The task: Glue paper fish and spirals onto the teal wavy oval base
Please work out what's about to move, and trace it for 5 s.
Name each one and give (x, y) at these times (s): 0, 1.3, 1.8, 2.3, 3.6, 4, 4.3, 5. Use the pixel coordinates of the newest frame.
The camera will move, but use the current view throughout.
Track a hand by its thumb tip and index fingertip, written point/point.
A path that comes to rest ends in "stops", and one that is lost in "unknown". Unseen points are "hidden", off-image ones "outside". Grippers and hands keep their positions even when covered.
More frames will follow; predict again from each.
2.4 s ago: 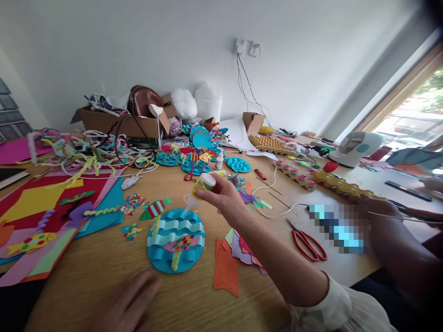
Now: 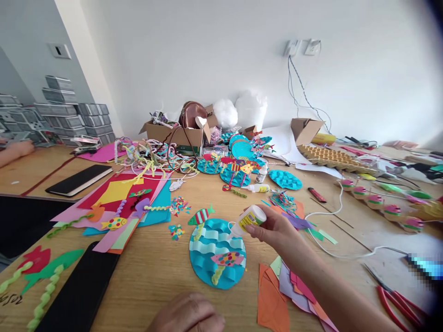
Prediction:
small glue bottle with yellow label: (249, 219) (255, 216) (240, 221) (234, 219) (230, 216) stops
right hand: (244, 225)/(244, 217) (248, 224)/(249, 216) (232, 230)/(236, 222) (227, 227)/(231, 219) (224, 221)/(231, 219) stops

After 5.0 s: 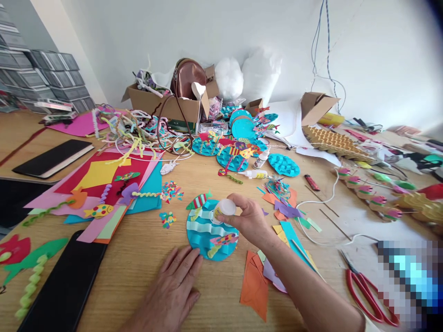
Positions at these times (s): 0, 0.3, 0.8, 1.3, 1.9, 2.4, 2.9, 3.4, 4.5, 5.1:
small glue bottle with yellow label: (224, 211) (223, 213) (224, 213) (224, 213) (223, 211) (224, 211) (229, 209) (240, 204) (262, 179) (247, 192)
left hand: (191, 279)/(207, 257) (191, 278)/(207, 258) (190, 278)/(206, 258) (190, 278)/(205, 258) (189, 280)/(205, 258) (188, 280)/(205, 259) (187, 281)/(204, 259) (188, 280)/(205, 259) (176, 286)/(199, 265) unknown
right hand: (216, 215)/(225, 215) (216, 218)/(226, 216) (216, 219)/(225, 217) (216, 218)/(225, 215) (215, 218)/(224, 215) (216, 217)/(225, 213) (222, 217)/(229, 212) (247, 197)/(245, 198) (271, 177)/(270, 175) (254, 188)/(255, 192)

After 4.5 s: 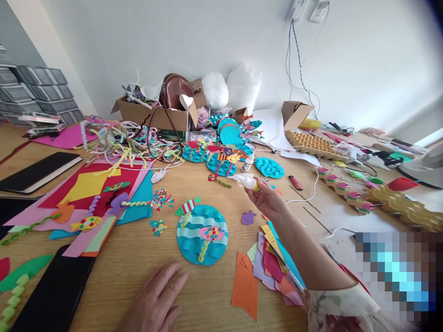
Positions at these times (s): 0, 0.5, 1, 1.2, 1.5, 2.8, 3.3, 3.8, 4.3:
small glue bottle with yellow label: (248, 182) (236, 196) (237, 197) (238, 199) (230, 198) (230, 198) (230, 198) (230, 198) hidden
purple paper fish with green-yellow stripes on a spiral: (120, 203) (120, 203) (120, 203) (120, 203) (120, 203) (120, 184) (152, 169) (232, 124) (210, 140)
right hand: (255, 180)/(254, 178) (242, 191)/(243, 194) (244, 192)/(241, 195) (245, 192)/(243, 193) (253, 186)/(253, 186) (219, 190)/(215, 193) (184, 171)/(180, 175) (221, 148)/(223, 156) (202, 167)/(207, 173)

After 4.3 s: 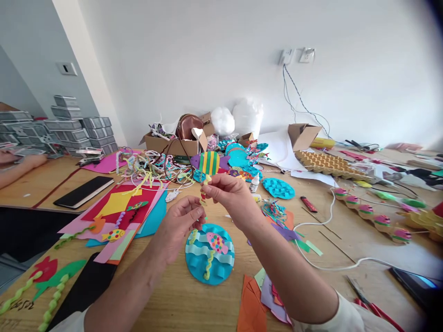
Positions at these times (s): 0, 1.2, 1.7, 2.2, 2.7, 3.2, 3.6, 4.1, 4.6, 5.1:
purple paper fish with green-yellow stripes on a spiral: (209, 167) (213, 182) (207, 188) (207, 187) (202, 192) (204, 189) (201, 193) (191, 204) (200, 191) (188, 194)
left hand: (207, 207)/(203, 204) (205, 212)/(204, 209) (205, 216)/(199, 212) (203, 215)/(200, 212) (204, 217)/(197, 215) (202, 218)/(199, 216) (201, 219)/(195, 218) (201, 222)/(191, 218) (201, 223)/(196, 218) (198, 219)/(193, 216)
right hand: (201, 187)/(206, 191) (202, 205)/(202, 208) (202, 209)/(201, 212) (202, 210)/(203, 213) (199, 211)/(206, 218) (200, 212)/(203, 216) (200, 214)/(202, 218) (200, 219)/(201, 225) (199, 215)/(204, 219) (195, 214)/(197, 221)

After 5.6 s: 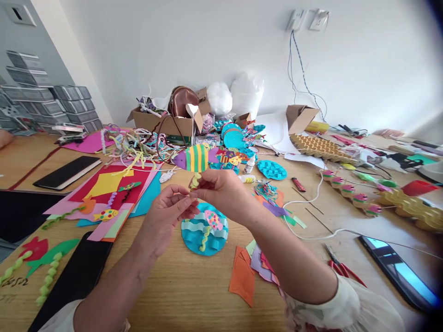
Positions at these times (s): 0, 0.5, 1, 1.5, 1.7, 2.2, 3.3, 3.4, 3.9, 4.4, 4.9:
purple paper fish with green-yellow stripes on a spiral: (197, 162) (239, 175) (236, 182) (234, 185) (224, 190) (206, 202) (204, 207) (207, 208) (203, 205) stops
pink polka-dot paper fish on a spiral: (213, 220) (213, 220) (213, 221) (213, 227) (211, 238) (210, 243) stops
left hand: (195, 199)/(188, 196) (207, 236)/(208, 229) (210, 233)/(208, 231) (207, 240)/(205, 242) (204, 247)/(206, 246) (201, 249)/(206, 253) stops
right hand: (193, 191)/(199, 195) (228, 197)/(231, 197) (229, 201)/(232, 203) (226, 206)/(230, 205) (219, 212)/(223, 212) (208, 220)/(210, 221) stops

